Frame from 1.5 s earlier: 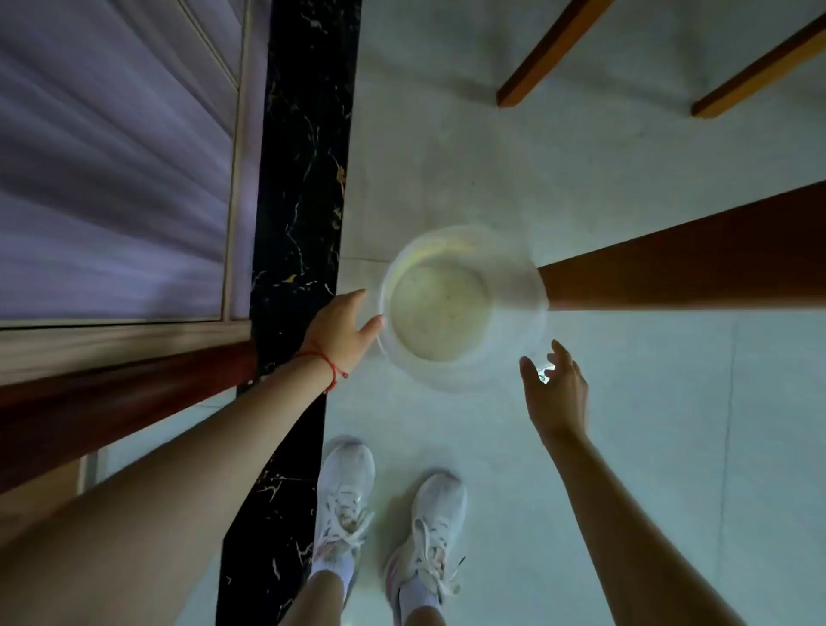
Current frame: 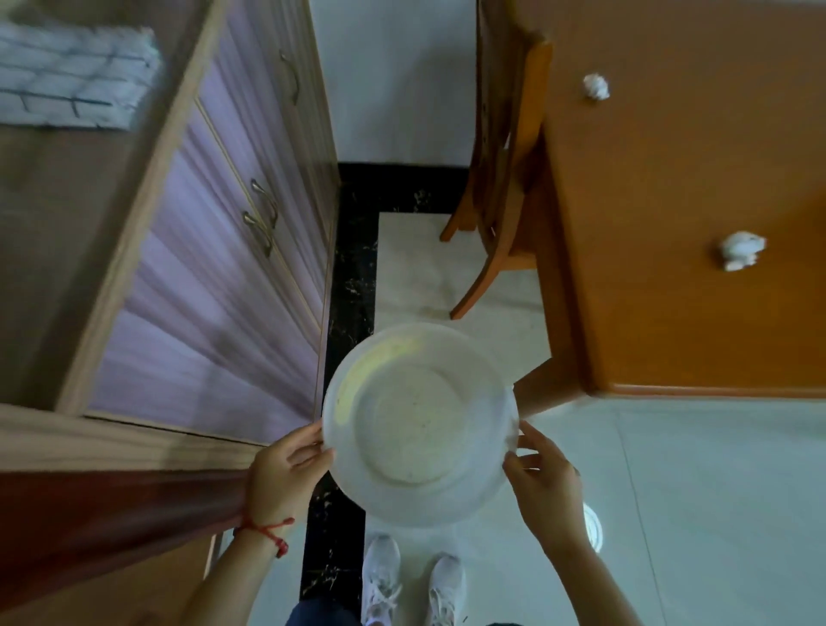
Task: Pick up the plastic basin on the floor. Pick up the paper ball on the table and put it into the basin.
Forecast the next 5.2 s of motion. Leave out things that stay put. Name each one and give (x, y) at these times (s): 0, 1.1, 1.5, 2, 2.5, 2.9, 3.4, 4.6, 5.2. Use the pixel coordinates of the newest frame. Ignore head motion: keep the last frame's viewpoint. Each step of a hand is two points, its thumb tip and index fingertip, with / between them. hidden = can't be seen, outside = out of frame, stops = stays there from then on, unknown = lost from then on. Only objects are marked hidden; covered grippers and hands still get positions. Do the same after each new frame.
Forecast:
translucent plastic basin: (419, 423) (590, 575) outside outside outside (824, 526) outside outside outside
crumpled white paper ball: (741, 249) (741, 249) (741, 249) (741, 249) (741, 249) (741, 249) (741, 249) hidden (791, 487)
left hand: (338, 453)/(336, 423) (451, 554)/(485, 548) (615, 617)/(603, 564) outside/(724, 594) (729, 557)/(689, 510) (723, 550)/(696, 510) (789, 563)/(706, 521) (770, 560)/(709, 522) (761, 543)/(763, 513)
right hand: (508, 454)/(509, 423) outside/(741, 622) outside outside outside outside outside outside outside

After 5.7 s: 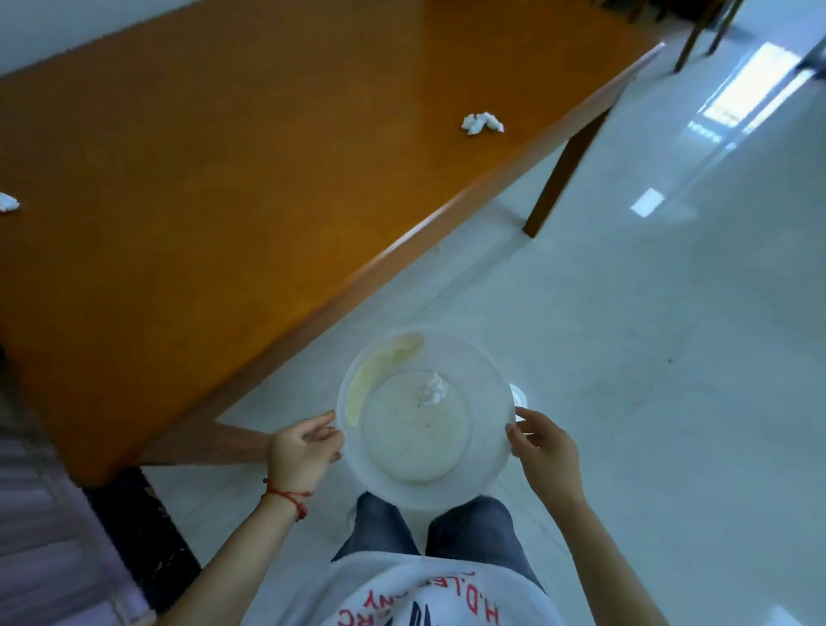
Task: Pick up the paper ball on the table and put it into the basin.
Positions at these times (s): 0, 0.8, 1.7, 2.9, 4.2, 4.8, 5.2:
translucent plastic basin: (425, 419) (697, 385) (728, 222) (596, 198) (565, 195) stops
crumpled white paper ball: (434, 388) (692, 379) (714, 230) (560, 211) (540, 194) stops
elongated twisted white paper wad: (483, 123) (483, 123) (483, 123) (483, 123) (483, 123) (477, 128) (514, 121)
left hand: (343, 433)/(333, 410) (614, 347)/(605, 328) (659, 214)/(645, 206) (573, 234)/(545, 235) (549, 234)/(545, 234) stops
right hand: (510, 424)/(507, 408) (790, 441)/(786, 430) (809, 234)/(804, 231) (639, 164)/(625, 164) (547, 108)/(532, 103) (481, 125)/(462, 128) (508, 116)/(494, 114)

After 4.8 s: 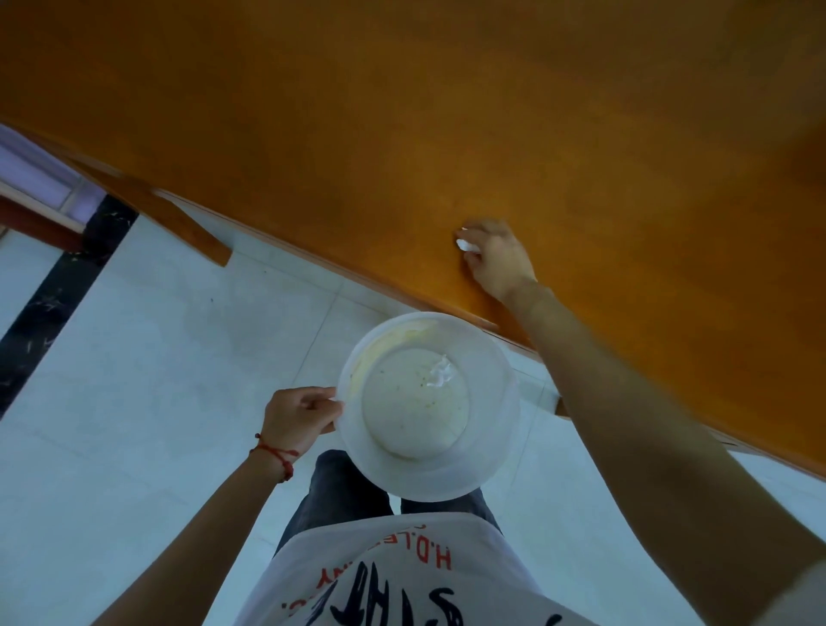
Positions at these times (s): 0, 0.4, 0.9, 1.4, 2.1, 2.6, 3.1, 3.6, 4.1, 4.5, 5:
translucent plastic basin: (427, 405) (425, 405) (422, 416) (465, 503) outside outside outside outside outside outside outside
crumpled white paper ball: (440, 372) (440, 370) (442, 386) (501, 486) outside outside outside outside outside outside outside
elongated twisted white paper wad: (467, 245) (475, 284) (418, 415) (466, 495) outside outside outside outside outside outside outside
left hand: (339, 404)/(343, 391) (340, 403)/(341, 389) (348, 406)/(354, 395) (389, 446)/(400, 433) outside outside outside outside outside outside outside
right hand: (471, 248)/(459, 227) (471, 271)/(473, 252) (460, 404)/(477, 372) (545, 579)/(565, 556) outside outside outside outside outside outside outside

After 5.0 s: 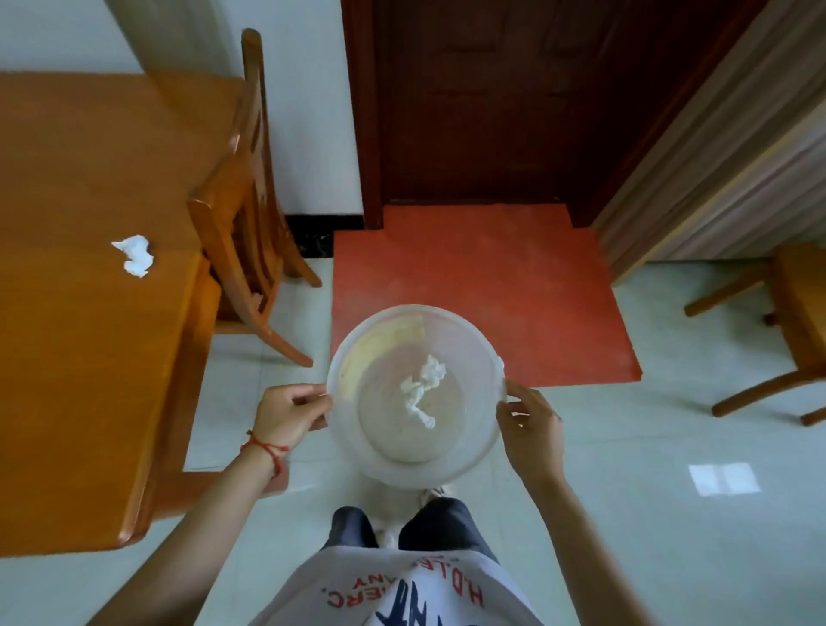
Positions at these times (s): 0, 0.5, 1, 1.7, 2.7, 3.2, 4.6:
translucent plastic basin: (414, 396) (401, 291) (359, 246) (332, 266) (260, 315) (261, 327) (260, 352)
crumpled white paper ball: (432, 370) (410, 266) (362, 220) (319, 246) (241, 300) (238, 315) (233, 336)
elongated twisted white paper wad: (416, 401) (402, 293) (361, 246) (334, 268) (263, 319) (260, 334) (255, 355)
crumpled white paper ball: (134, 254) (134, 254) (134, 254) (134, 254) (134, 254) (134, 254) (159, 290)
left hand: (332, 398)/(333, 388) (335, 311)/(333, 305) (300, 275)/(303, 274) (300, 327)/(296, 331) (236, 383)/(233, 388) (236, 393)/(230, 399) (234, 425)/(227, 427)
right hand: (505, 404)/(500, 381) (474, 277)/(466, 258) (422, 218)/(411, 201) (367, 214)/(348, 208) (287, 256)/(264, 253) (229, 252)/(213, 247) (162, 290)/(142, 286)

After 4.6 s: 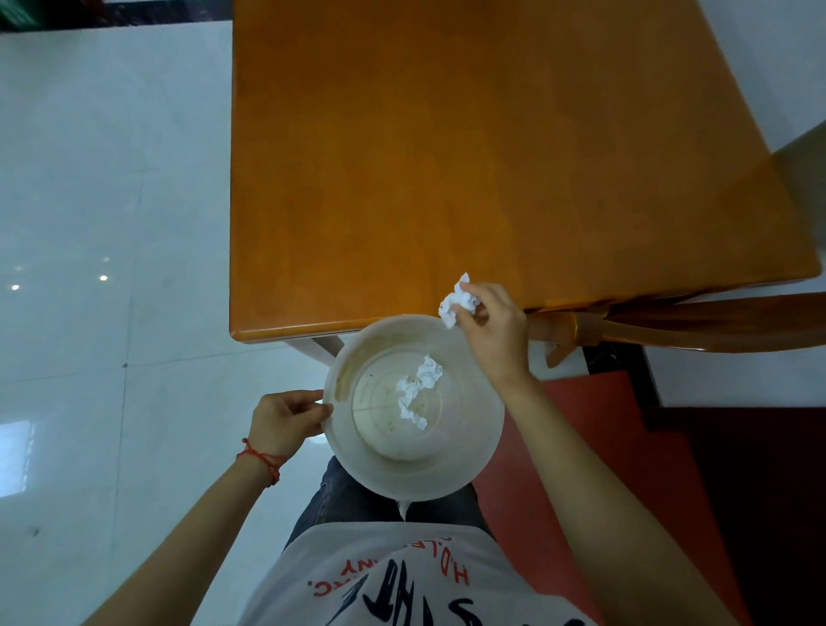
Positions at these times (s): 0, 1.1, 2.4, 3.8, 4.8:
translucent plastic basin: (413, 407) (435, 418) outside outside outside
crumpled white paper ball: (429, 372) (448, 383) outside outside outside
elongated twisted white paper wad: (409, 401) (434, 419) outside outside outside
crumpled white paper ball: (458, 301) (473, 424) outside outside outside
left hand: (329, 406)/(331, 394) (349, 439)/(349, 425) outside outside outside
right hand: (459, 305)/(460, 285) (522, 413)/(526, 391) (273, 606)/(253, 590) outside outside

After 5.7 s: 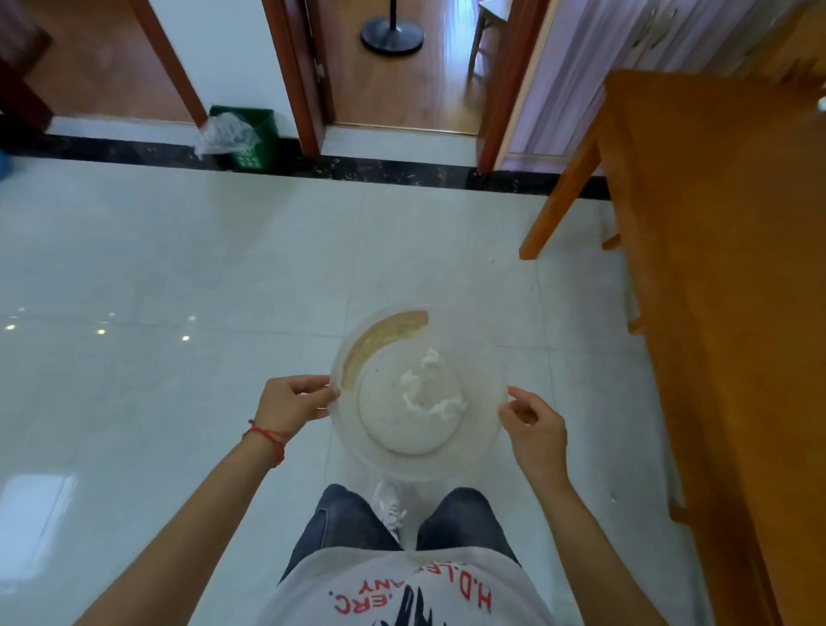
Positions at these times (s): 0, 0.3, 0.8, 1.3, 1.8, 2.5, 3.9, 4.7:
translucent plastic basin: (418, 390) (421, 301) (430, 176) (437, 91) (480, 50) (540, 11) (672, 20) (703, 36)
crumpled white paper ball: (432, 360) (432, 278) (440, 158) (446, 76) (492, 41) (555, 8) (690, 21) (720, 39)
elongated twisted white paper wad: (412, 391) (414, 304) (424, 178) (430, 90) (476, 49) (537, 10) (669, 19) (702, 35)
crumpled white paper ball: (449, 408) (446, 318) (451, 187) (451, 98) (493, 60) (545, 21) (669, 28) (697, 40)
left hand: (337, 389)/(336, 378) (350, 296)/(349, 290) (373, 168)/(370, 169) (388, 80)/(386, 84) (441, 35)/(438, 40) outside outside/(663, 3) (696, 15)/(697, 23)
right hand: (503, 403)/(505, 388) (493, 308)/(497, 297) (491, 182)/(495, 178) (485, 96)/(489, 96) (523, 59)/(526, 61) (566, 40)/(564, 29) (686, 39)/(694, 45) (710, 54)/(716, 58)

